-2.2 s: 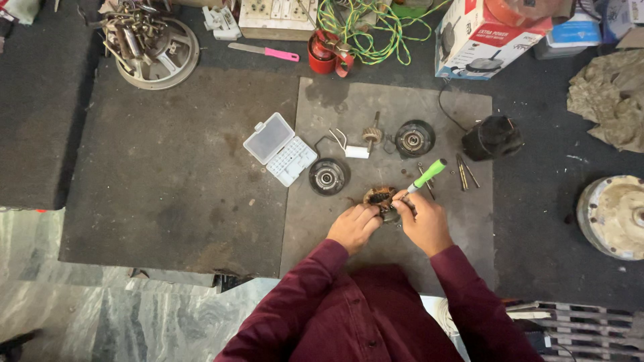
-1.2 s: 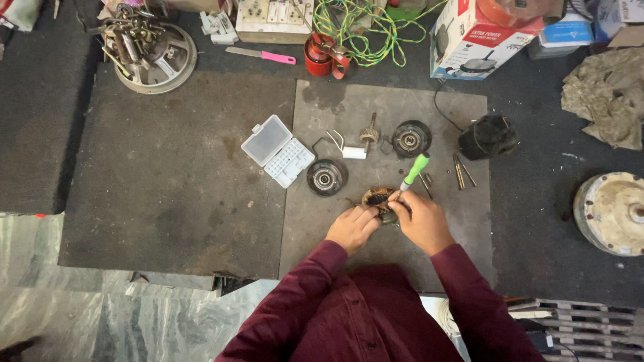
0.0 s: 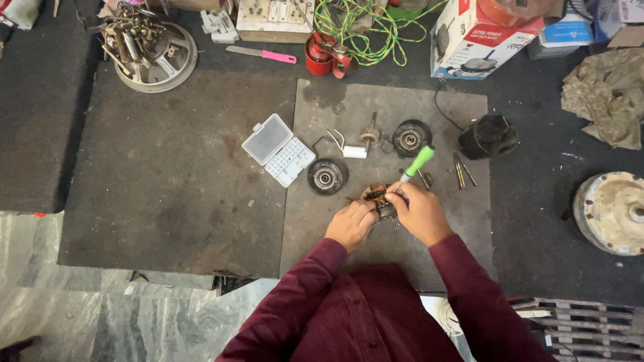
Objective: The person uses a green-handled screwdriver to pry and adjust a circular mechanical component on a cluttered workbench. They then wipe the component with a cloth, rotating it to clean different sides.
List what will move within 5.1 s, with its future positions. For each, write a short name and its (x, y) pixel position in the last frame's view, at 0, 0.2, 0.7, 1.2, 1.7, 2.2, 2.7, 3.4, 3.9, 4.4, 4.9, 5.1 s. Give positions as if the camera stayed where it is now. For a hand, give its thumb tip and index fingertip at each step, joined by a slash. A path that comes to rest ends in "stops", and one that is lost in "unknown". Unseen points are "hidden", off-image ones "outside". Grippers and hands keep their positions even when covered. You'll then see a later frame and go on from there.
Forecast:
green-handled screwdriver: (413, 169) (407, 167) (413, 162) (424, 178) (375, 166) (380, 165) (400, 165) stops
circular metal motor stator: (378, 200) (379, 200) (379, 199) (370, 183) (359, 189) (363, 181) (362, 175) stops
left hand: (372, 223)/(376, 215) (371, 224)/(376, 215) (372, 222)/(375, 213) (356, 206)/(360, 198) (352, 211)/(348, 198) (361, 193)/(361, 181) (394, 201)/(395, 189) (454, 203)/(457, 190) (488, 198)/(490, 184) (530, 173)/(534, 163) (560, 143)/(565, 134) (547, 139)/(554, 130)
right hand: (389, 195)/(392, 191) (385, 193)/(392, 190) (385, 192)/(395, 191) (389, 201)/(390, 196) (373, 201)/(376, 197) (390, 190)/(394, 196) (396, 202)/(399, 186) (456, 205)/(463, 189) (492, 200)/(502, 186) (534, 175)/(548, 161) (556, 144)/(578, 134) (540, 141)/(564, 130)

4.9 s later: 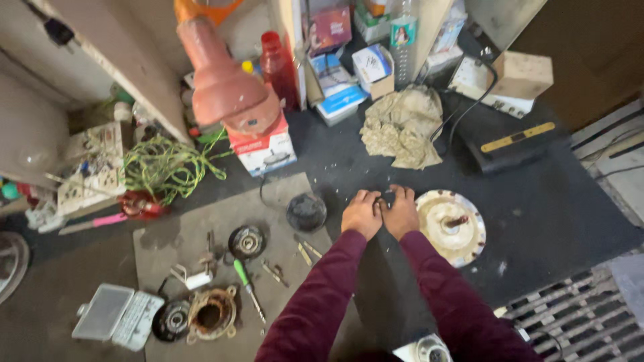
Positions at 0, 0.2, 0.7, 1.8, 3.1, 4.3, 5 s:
dirty beige cloth: (402, 127) (402, 127) (384, 144) (332, 217) (305, 281) stops
left hand: (376, 205)/(378, 194) (371, 202)/(374, 191) (368, 204)/(369, 191) (291, 304)/(291, 279) (237, 336)/(206, 306) (235, 335)/(209, 304) (239, 324)/(207, 302)
right hand: (381, 203)/(393, 186) (375, 201)/(389, 183) (370, 198)/(386, 185) (294, 297)/(297, 283) (242, 326)/(235, 309) (241, 321)/(233, 313) (241, 323)/(233, 316)

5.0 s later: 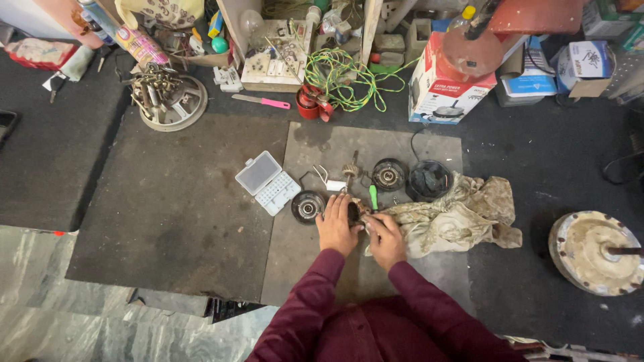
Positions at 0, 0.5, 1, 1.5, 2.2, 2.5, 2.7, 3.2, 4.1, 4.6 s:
right hand: (371, 226)/(366, 217) (372, 226)/(366, 214) (370, 221)/(364, 207) (362, 206)/(366, 199) (359, 207)/(365, 200) (361, 213)/(367, 209) (363, 205)/(367, 200) (368, 203)/(374, 200) (360, 213)/(364, 210) (368, 225)/(373, 208)

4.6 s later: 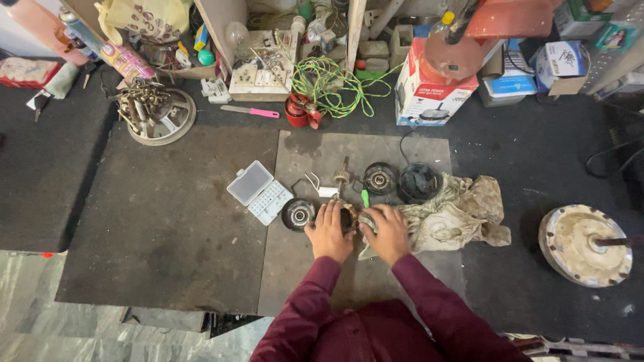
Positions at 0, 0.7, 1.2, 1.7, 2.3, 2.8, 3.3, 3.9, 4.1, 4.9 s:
dirty beige cloth: (449, 215) (464, 215) (451, 214) (444, 219) (437, 225) (434, 224) stops
right hand: (362, 228)/(367, 211) (433, 230)/(451, 216) (446, 223)/(465, 216) (422, 240)/(432, 214) (364, 213)/(366, 197) (357, 219)/(356, 212) (355, 221)/(353, 214) (352, 232)/(347, 224) stops

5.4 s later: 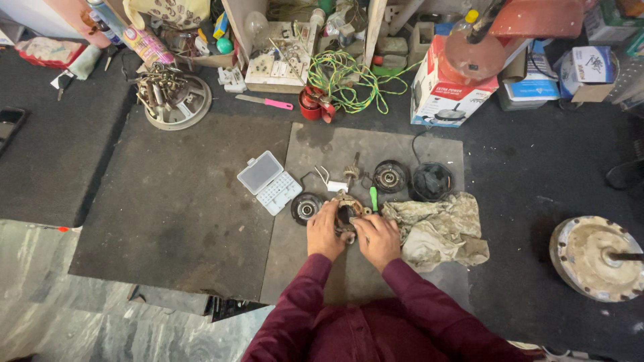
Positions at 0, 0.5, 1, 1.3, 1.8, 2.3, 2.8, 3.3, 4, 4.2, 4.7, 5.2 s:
right hand: (358, 227)/(356, 221) (360, 232)/(354, 224) (365, 229)/(358, 224) (368, 224)/(362, 217) (366, 220)/(363, 215) (366, 217)/(365, 214) (363, 215)/(361, 211) (364, 218)/(362, 214) (363, 210)/(360, 205) (366, 215)/(363, 209) stops

